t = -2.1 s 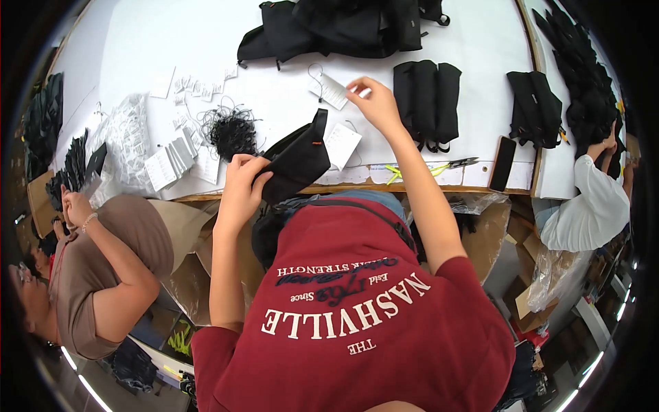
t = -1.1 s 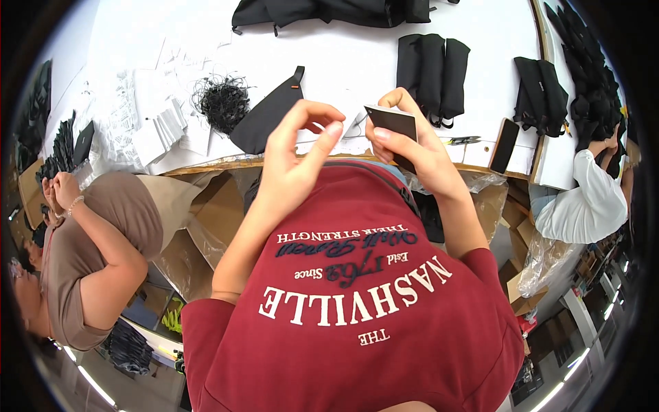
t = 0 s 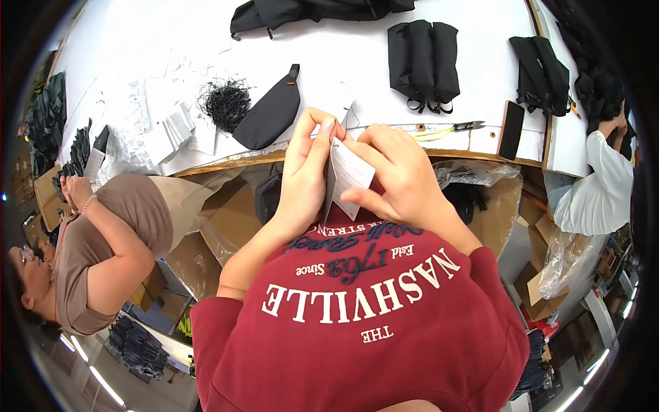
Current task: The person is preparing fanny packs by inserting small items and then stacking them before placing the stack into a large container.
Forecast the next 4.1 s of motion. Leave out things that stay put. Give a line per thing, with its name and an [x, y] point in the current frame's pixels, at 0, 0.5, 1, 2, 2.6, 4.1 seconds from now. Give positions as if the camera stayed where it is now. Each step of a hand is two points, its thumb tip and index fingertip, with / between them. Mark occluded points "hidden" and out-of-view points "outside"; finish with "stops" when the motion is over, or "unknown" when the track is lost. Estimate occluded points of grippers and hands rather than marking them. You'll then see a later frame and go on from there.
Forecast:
black zip pouch: [269, 113] [269, 113] [269, 113] [261, 125] [328, 139] [315, 152]
black and white hang tag: [347, 177] [292, 170] [317, 169] [335, 105] [357, 133] [337, 135]
left hand: [326, 121]/[338, 132] [300, 103]/[312, 124] [318, 114]/[318, 123] [312, 108]/[308, 104] [318, 162]/[313, 163] [337, 182]/[340, 181]
right hand: [339, 196]/[343, 144] [341, 104]/[315, 112] [366, 83]/[347, 71] [358, 109]/[358, 107] [338, 159]/[340, 155] [365, 167]/[361, 143]

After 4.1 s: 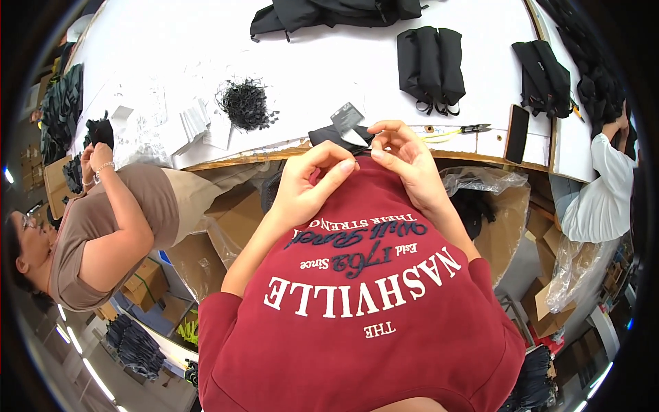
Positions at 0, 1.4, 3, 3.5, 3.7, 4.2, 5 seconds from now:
black and white hang tag: [348, 118] [351, 135] [362, 158] [344, 183] [347, 195] [347, 209] [323, 193]
left hand: [347, 166]/[350, 167] [338, 168]/[336, 168] [363, 128]/[368, 128] [348, 158]/[354, 146] [353, 167]/[356, 142] [352, 184]/[354, 167] [324, 165]/[332, 168]
right hand: [374, 154]/[370, 132] [355, 157]/[351, 156] [487, 97]/[475, 83] [377, 165]/[379, 161] [376, 168]/[379, 169] [374, 192]/[377, 187] [368, 176]/[372, 166]

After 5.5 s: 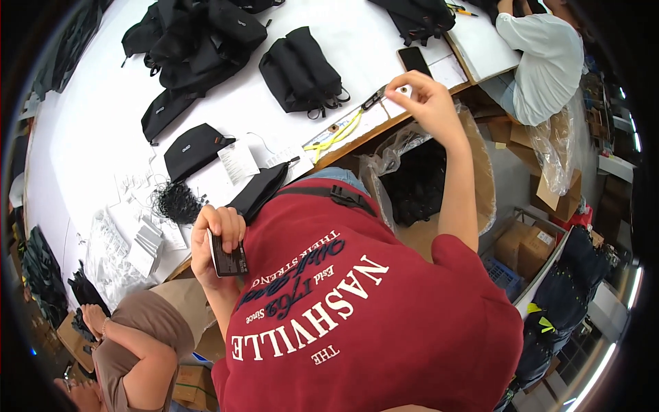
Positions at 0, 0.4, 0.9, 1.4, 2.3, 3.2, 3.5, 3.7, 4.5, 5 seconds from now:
black zip pouch: [257, 192] [257, 192] [257, 192] [257, 192] [257, 192] [257, 192] [257, 192] [257, 192] [248, 206] [247, 210]
black and white hang tag: [229, 254] [230, 247] [198, 259] [216, 273] [213, 229] [228, 202] [248, 223] [251, 230] [260, 151] [259, 183]
left hand: [201, 240]/[215, 235] [206, 229]/[214, 226] [174, 252]/[181, 250] [197, 268]/[199, 264] [205, 219]/[200, 211] [225, 200]/[215, 192] [227, 204]/[232, 195] [231, 206]/[234, 200] [223, 240]/[220, 242] [244, 216]/[246, 200]
right hand: [390, 95]/[392, 92] [466, 54]/[466, 56] [337, 54]/[335, 49] [266, 130]/[267, 123] [213, 200]/[214, 195] [231, 183]/[231, 174] [239, 191]/[244, 190] [235, 200]/[242, 198] [270, 135]/[268, 138] [254, 208]/[250, 201]

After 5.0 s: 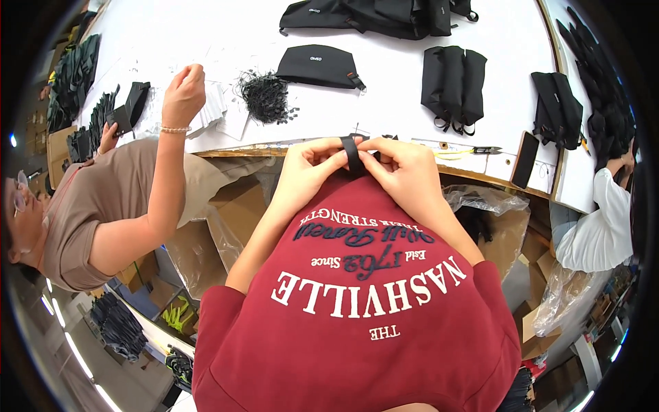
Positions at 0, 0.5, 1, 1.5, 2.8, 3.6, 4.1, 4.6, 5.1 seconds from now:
black zip pouch: [353, 152] [323, 130] [323, 130] [323, 130] [323, 160] [312, 144] [328, 170] [309, 167] [340, 165]
black and white hang tag: [386, 141] [363, 131] [376, 130] [373, 134] [385, 130] [369, 104] [385, 132] [393, 154] [414, 56]
left hand: [348, 155]/[357, 143] [333, 147]/[332, 146] [357, 153]/[358, 150] [361, 158]/[359, 159] [312, 164]/[312, 147] [296, 157]/[290, 142] [312, 185]/[307, 174] [300, 184]/[300, 167] [319, 182]/[324, 165]
right hand: [366, 157]/[364, 148] [394, 145]/[394, 136] [387, 139]/[381, 144] [377, 148]/[373, 153] [434, 108]/[432, 119] [435, 95]/[429, 108] [400, 123]/[371, 102] [394, 163]/[398, 152] [424, 54]/[410, 64]

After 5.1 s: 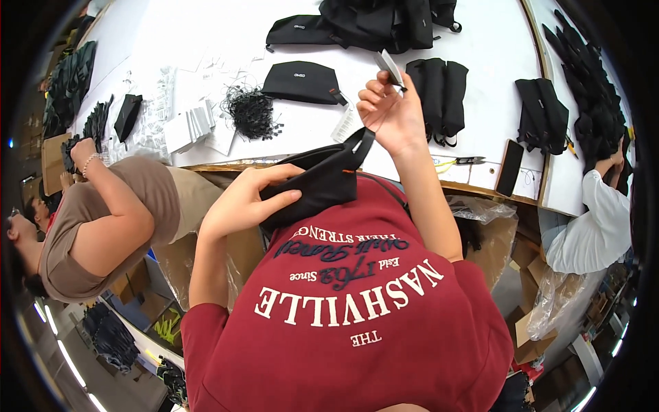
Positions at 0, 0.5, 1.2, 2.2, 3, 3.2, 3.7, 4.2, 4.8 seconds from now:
black zip pouch: [317, 180] [335, 166] [329, 159] [333, 148] [342, 94] [307, 95] [295, 97] [315, 108] [345, 163]
black and white hang tag: [390, 70] [403, 74] [412, 78] hidden hidden hidden hidden hidden hidden
small white packet: hidden hidden hidden [270, 72] [337, 103] [314, 95] hidden hidden hidden
left hand: [298, 197]/[303, 180] [331, 177]/[319, 167] [331, 179]/[329, 161] [282, 74]/[282, 72] [327, 103]/[321, 78] [284, 107]/[283, 78] [275, 89]/[295, 79] [301, 92]/[309, 79] [339, 81]/[362, 82]
right hand: [400, 67]/[386, 78] [412, 64]/[404, 82] [414, 71]/[408, 76] [362, 165]/[378, 161] [365, 127]/[363, 110] [354, 132]/[344, 106] [341, 139]/[351, 128] [380, 119]/[387, 120] [372, 97]/[380, 88]

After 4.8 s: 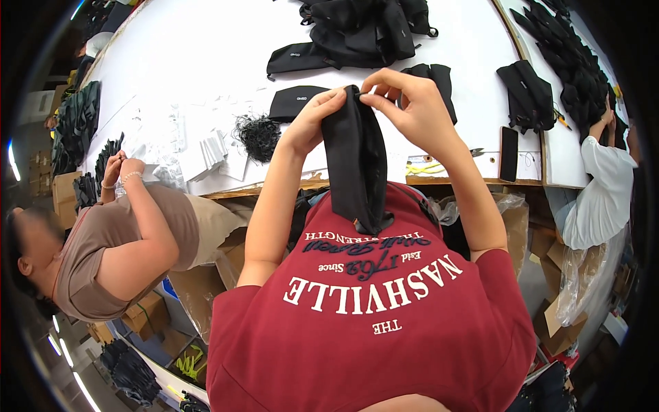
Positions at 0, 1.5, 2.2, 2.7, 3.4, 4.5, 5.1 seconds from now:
black zip pouch: [355, 160] [356, 158] [494, 92] [456, 95] stops
black zip pouch: [295, 103] [295, 103] [295, 103] [295, 103] [306, 105] [330, 162] [313, 155]
black and white hang tag: [356, 134] [356, 134] [356, 134] [356, 134] [364, 138] [383, 164] [408, 143]
left hand: [340, 91]/[359, 92] [323, 162]/[314, 138] [337, 152]/[320, 140] [352, 141]/[341, 135] [321, 144]/[313, 128] [319, 185]/[319, 174] [293, 179]/[298, 165]
right hand: [370, 99]/[375, 91] [393, 163]/[388, 134] [484, 121]/[498, 112] [455, 130]/[462, 114] [331, 107]/[321, 98] [373, 193]/[365, 149] [403, 155]/[405, 150]

